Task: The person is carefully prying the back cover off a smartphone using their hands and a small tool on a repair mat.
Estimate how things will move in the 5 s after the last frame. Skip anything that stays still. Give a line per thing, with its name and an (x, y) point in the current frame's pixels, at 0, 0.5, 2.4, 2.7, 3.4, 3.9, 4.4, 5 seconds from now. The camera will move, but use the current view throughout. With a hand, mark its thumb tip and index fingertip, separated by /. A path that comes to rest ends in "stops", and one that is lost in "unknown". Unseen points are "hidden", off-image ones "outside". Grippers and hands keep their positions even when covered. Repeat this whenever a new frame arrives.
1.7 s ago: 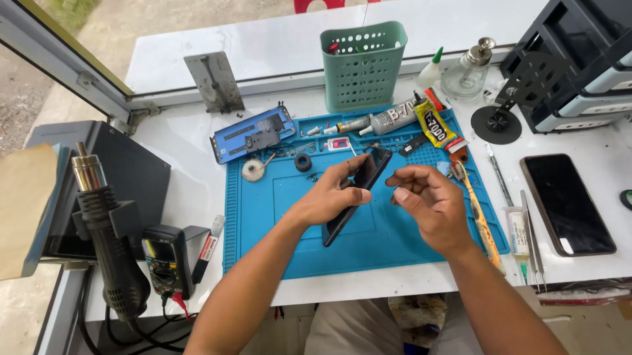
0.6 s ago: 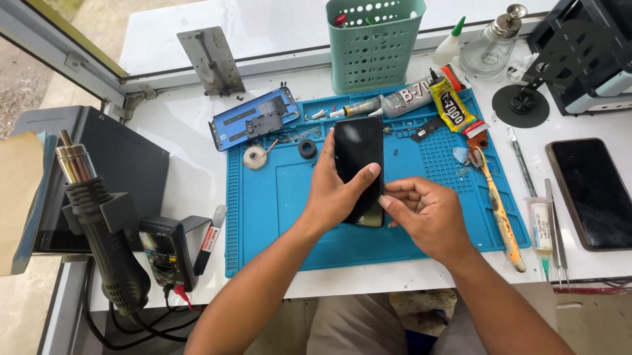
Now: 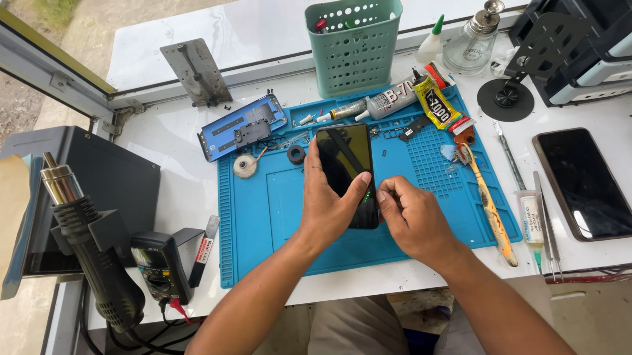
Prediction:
black smartphone: (348, 173) (360, 180) (354, 186) (353, 190) (348, 188) stops
left hand: (367, 174)/(312, 135) (378, 199)/(336, 137) (364, 196)/(344, 148) (364, 187)/(348, 149) (355, 184)/(323, 141) (360, 189)/(318, 141) stops
right hand: (383, 192)/(379, 202) (373, 211)/(376, 201) unknown

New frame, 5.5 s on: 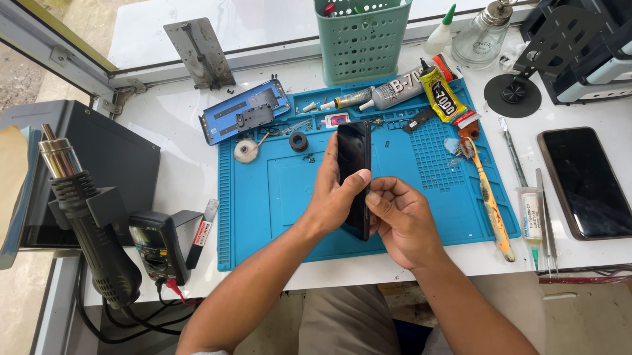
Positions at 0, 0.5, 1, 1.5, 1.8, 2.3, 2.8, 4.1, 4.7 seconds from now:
black smartphone: (354, 178) (357, 186) (365, 193) (397, 160) (353, 190) (343, 180) (355, 192) (355, 187) (354, 185)
left hand: (362, 170)/(341, 129) (357, 177)/(369, 152) (377, 212)/(372, 138) (342, 143)/(332, 128) (355, 153)/(359, 154) (346, 147)/(343, 147) (360, 161)/(359, 155) (355, 156)/(356, 153) (347, 155)/(351, 152)
right hand: (370, 196)/(370, 190) (356, 210)/(360, 199) (416, 182)/(371, 184) (416, 193)/(427, 171) (341, 239)/(365, 222) (407, 235)/(431, 192) outside outside/(631, 135) (410, 171)/(407, 168)

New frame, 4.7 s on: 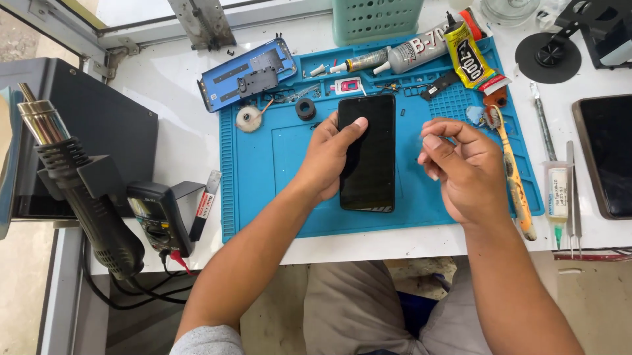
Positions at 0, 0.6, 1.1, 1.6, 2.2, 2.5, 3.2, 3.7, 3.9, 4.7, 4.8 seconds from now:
black smartphone: (367, 153) (375, 161) (376, 164) (375, 162) (377, 165) (382, 174) (373, 195) (371, 194) (377, 200) (385, 121) (371, 124)
left hand: (362, 120)/(365, 117) (376, 129)/(377, 125) (380, 135)/(381, 120) (381, 132)/(382, 119) (384, 136)/(383, 123) (396, 142)/(390, 137) (391, 156)/(399, 179) (391, 152)/(396, 185) (406, 153)/(401, 168) (363, 114)/(399, 130) (362, 113)/(391, 134)
right hand: (431, 137)/(427, 134) (422, 145)/(415, 143) (414, 151)/(410, 149) (412, 152)/(409, 149) (408, 155)/(408, 149) (411, 155)/(412, 150) (394, 171)/(401, 176) (377, 203)/(396, 179) (436, 139)/(406, 144) (393, 181)/(425, 131) (377, 192)/(401, 145)

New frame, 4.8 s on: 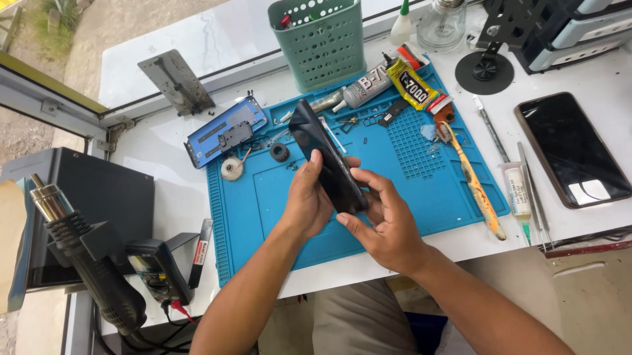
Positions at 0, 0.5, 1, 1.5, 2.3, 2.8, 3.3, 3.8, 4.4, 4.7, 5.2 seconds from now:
black smartphone: (328, 158) (315, 162) (319, 165) (318, 164) (312, 161) (311, 157) (314, 158) (309, 158) (316, 158) (304, 155) (303, 155)
orange-handled metal pry tool: (443, 113) (443, 113) (443, 113) (443, 113) (443, 113) (443, 113) (438, 114) (446, 101) (475, 68) (412, 143) (365, 198)
left hand: (317, 150)/(348, 163) (310, 147)/(322, 170) (318, 153)/(324, 167) (317, 151)/(320, 163) (311, 150)/(311, 162) (315, 146)/(316, 151) (315, 154)/(314, 138) (316, 148)/(318, 150) (315, 154)/(315, 141) (313, 155)/(312, 145) (322, 156)/(307, 156)
right hand: (344, 217)/(357, 172) (349, 217)/(341, 187) (359, 212)/(353, 195) (360, 208)/(355, 194) (362, 197)/(357, 187) (392, 165)/(382, 154) (432, 115)/(446, 114) (437, 111)/(454, 113) (478, 82)/(485, 82) (418, 150)/(425, 138) (358, 204)/(352, 196)

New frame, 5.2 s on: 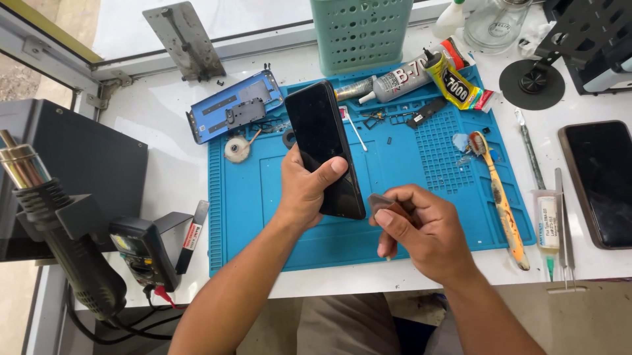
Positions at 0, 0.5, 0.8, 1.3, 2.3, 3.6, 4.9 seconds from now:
black smartphone: (326, 151) (325, 153) (328, 155) (328, 155) (333, 152) (345, 144) (347, 146)
orange-handled metal pry tool: (389, 209) (387, 212) (389, 216) (390, 217) (387, 199) (400, 199) (403, 202)
left hand: (349, 156)/(329, 152) (352, 160)/(332, 147) (354, 164)/(334, 143) (361, 170)/(332, 153) (356, 159)/(335, 154) (352, 162)/(351, 161) (363, 182)/(364, 169)
right hand: (382, 215)/(375, 204) (381, 217)/(370, 203) (380, 217)/(369, 203) (382, 211)/(370, 201) (388, 202)/(383, 185) (390, 199)/(387, 182) (392, 201)/(390, 182)

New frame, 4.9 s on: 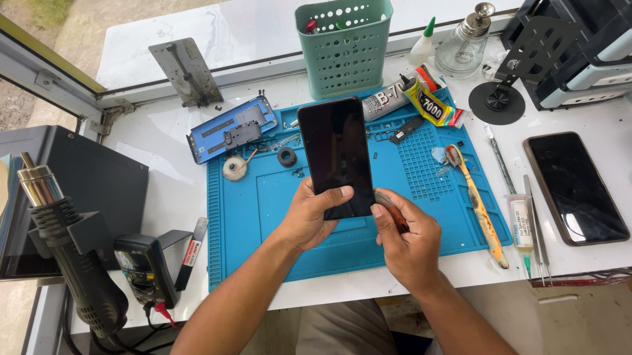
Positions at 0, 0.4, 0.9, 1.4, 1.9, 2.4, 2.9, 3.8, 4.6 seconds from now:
left hand: (353, 191)/(353, 179) (357, 186)/(356, 178) (356, 185)/(356, 180) (359, 187)/(362, 177) (358, 186)/(362, 179) (359, 185)/(360, 185) (359, 187)/(360, 186) (358, 187)/(360, 189) (357, 187)/(359, 193)

